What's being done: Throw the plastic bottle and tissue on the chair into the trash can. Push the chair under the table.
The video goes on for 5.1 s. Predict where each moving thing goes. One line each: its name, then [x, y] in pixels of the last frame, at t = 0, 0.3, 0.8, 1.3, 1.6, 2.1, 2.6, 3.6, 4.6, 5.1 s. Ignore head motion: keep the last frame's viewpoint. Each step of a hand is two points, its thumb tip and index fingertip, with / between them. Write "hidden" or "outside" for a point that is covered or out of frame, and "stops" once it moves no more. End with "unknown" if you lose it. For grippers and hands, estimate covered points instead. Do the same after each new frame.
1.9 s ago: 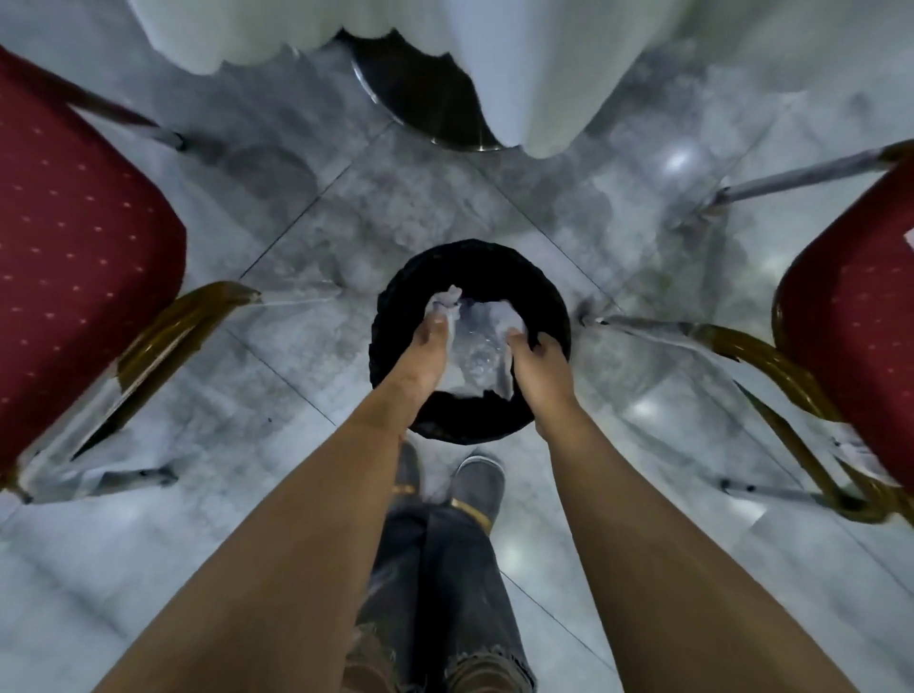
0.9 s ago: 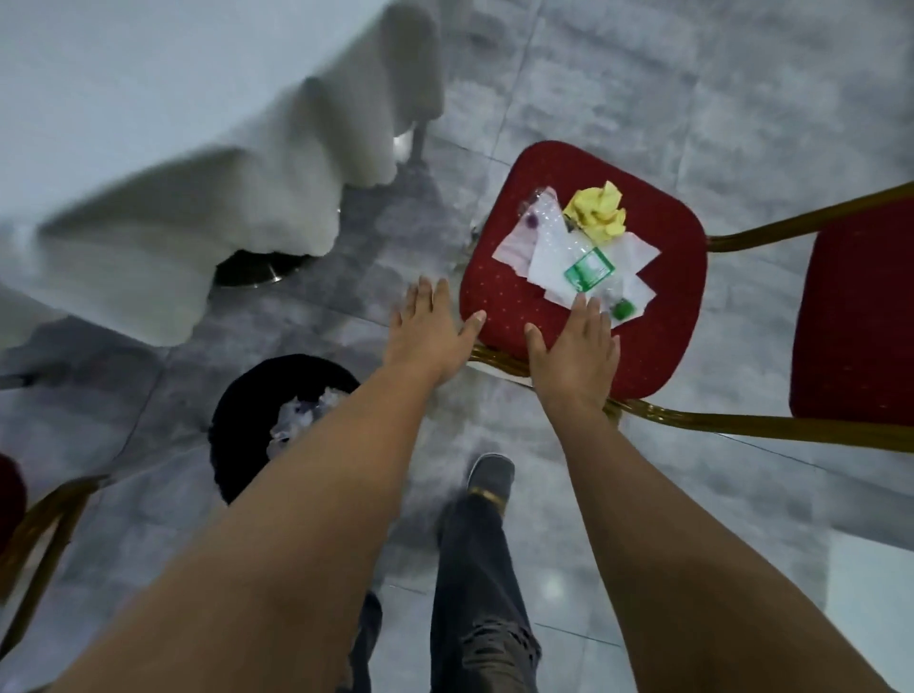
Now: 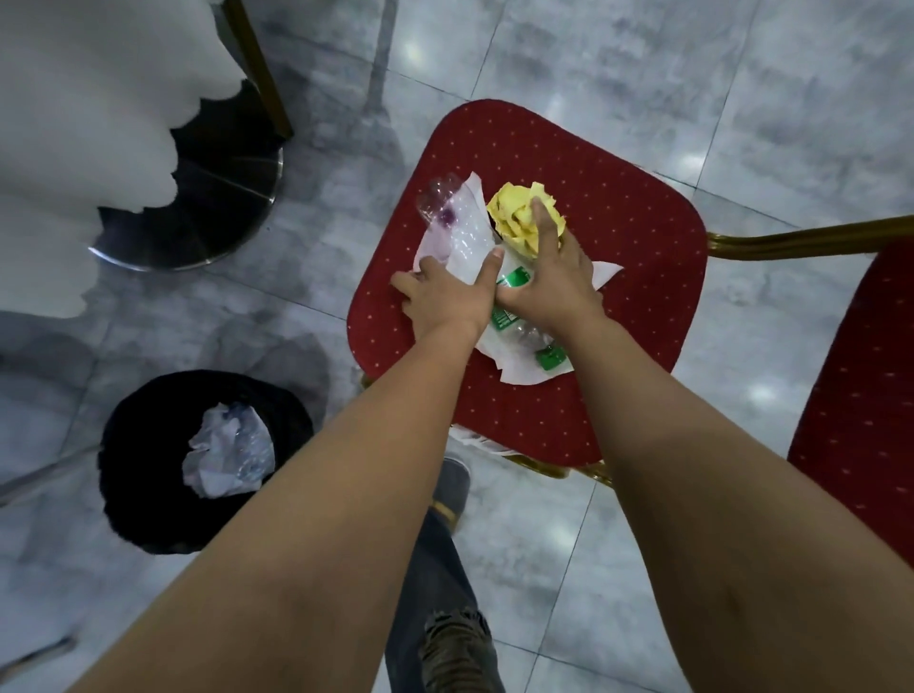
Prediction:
green-label bottle with white and yellow tissues: [507, 272] [503, 269] [499, 271] [482, 268] [431, 291] [217, 449] [183, 471] [193, 480] stops
left hand: [500, 249]/[435, 262] [518, 249]/[457, 272] [492, 237]/[430, 256] [480, 230]/[439, 236] [398, 265]/[381, 283] [132, 434]/[198, 445] [117, 462]/[158, 476] outside unknown
right hand: [492, 280]/[536, 203] [503, 267]/[519, 227] [521, 235]/[559, 222] [488, 228]/[506, 210] [430, 268]/[449, 252] [176, 449]/[202, 423] [152, 458]/[178, 425] outside unknown

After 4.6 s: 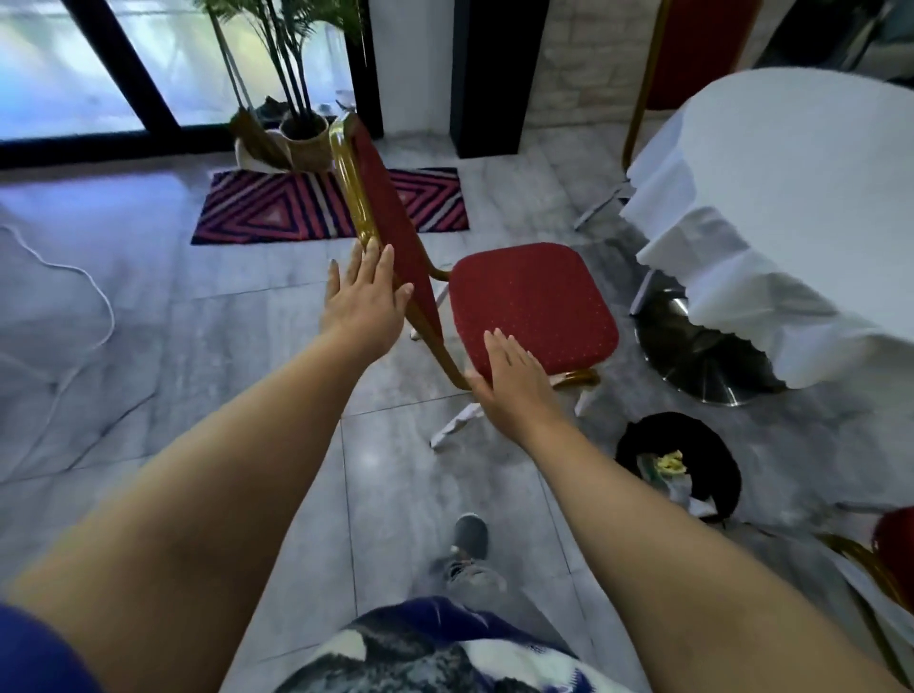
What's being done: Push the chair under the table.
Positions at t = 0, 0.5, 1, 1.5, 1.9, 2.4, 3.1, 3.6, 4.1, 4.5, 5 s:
red chair with gold frame: [507, 303] [507, 303] [513, 302] [538, 291] [567, 286] [607, 279] [602, 275] [601, 292] stops
left hand: [402, 275]/[379, 238] [321, 162]/[303, 135] [345, 129]/[346, 113] [377, 120]/[378, 105] [448, 111]/[445, 95] [542, 104]/[534, 92] [598, 94]/[586, 81] [636, 102]/[645, 79] [789, 287]/[803, 268] outside outside
right hand: [464, 361]/[483, 326] [354, 233]/[373, 195] [346, 198]/[361, 162] [382, 198]/[393, 154] [455, 184]/[470, 147] [547, 175]/[563, 139] [603, 158]/[618, 130] [643, 177]/[672, 156] [801, 362]/[857, 370] outside outside

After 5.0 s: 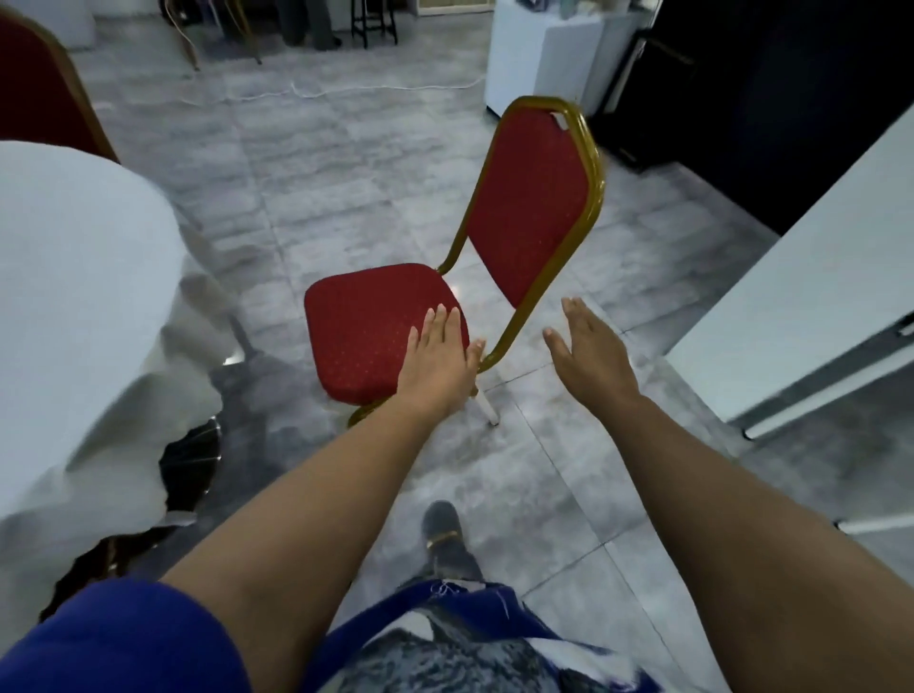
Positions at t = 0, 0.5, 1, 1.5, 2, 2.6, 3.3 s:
red chair with gold frame: [428, 307] [428, 307] [422, 311] [416, 312] [397, 312] [318, 328] [253, 332]
left hand: [480, 325]/[453, 298] [543, 184]/[518, 169] [608, 159]/[576, 142] [599, 164]/[571, 137] [572, 168]/[544, 141] [461, 177]/[432, 148] [361, 188]/[327, 156]
right hand: [550, 317]/[567, 289] [586, 149]/[594, 141] [571, 109]/[567, 92] [554, 102]/[540, 89] [527, 98]/[515, 86] [416, 106]/[407, 95] [310, 119]/[308, 102]

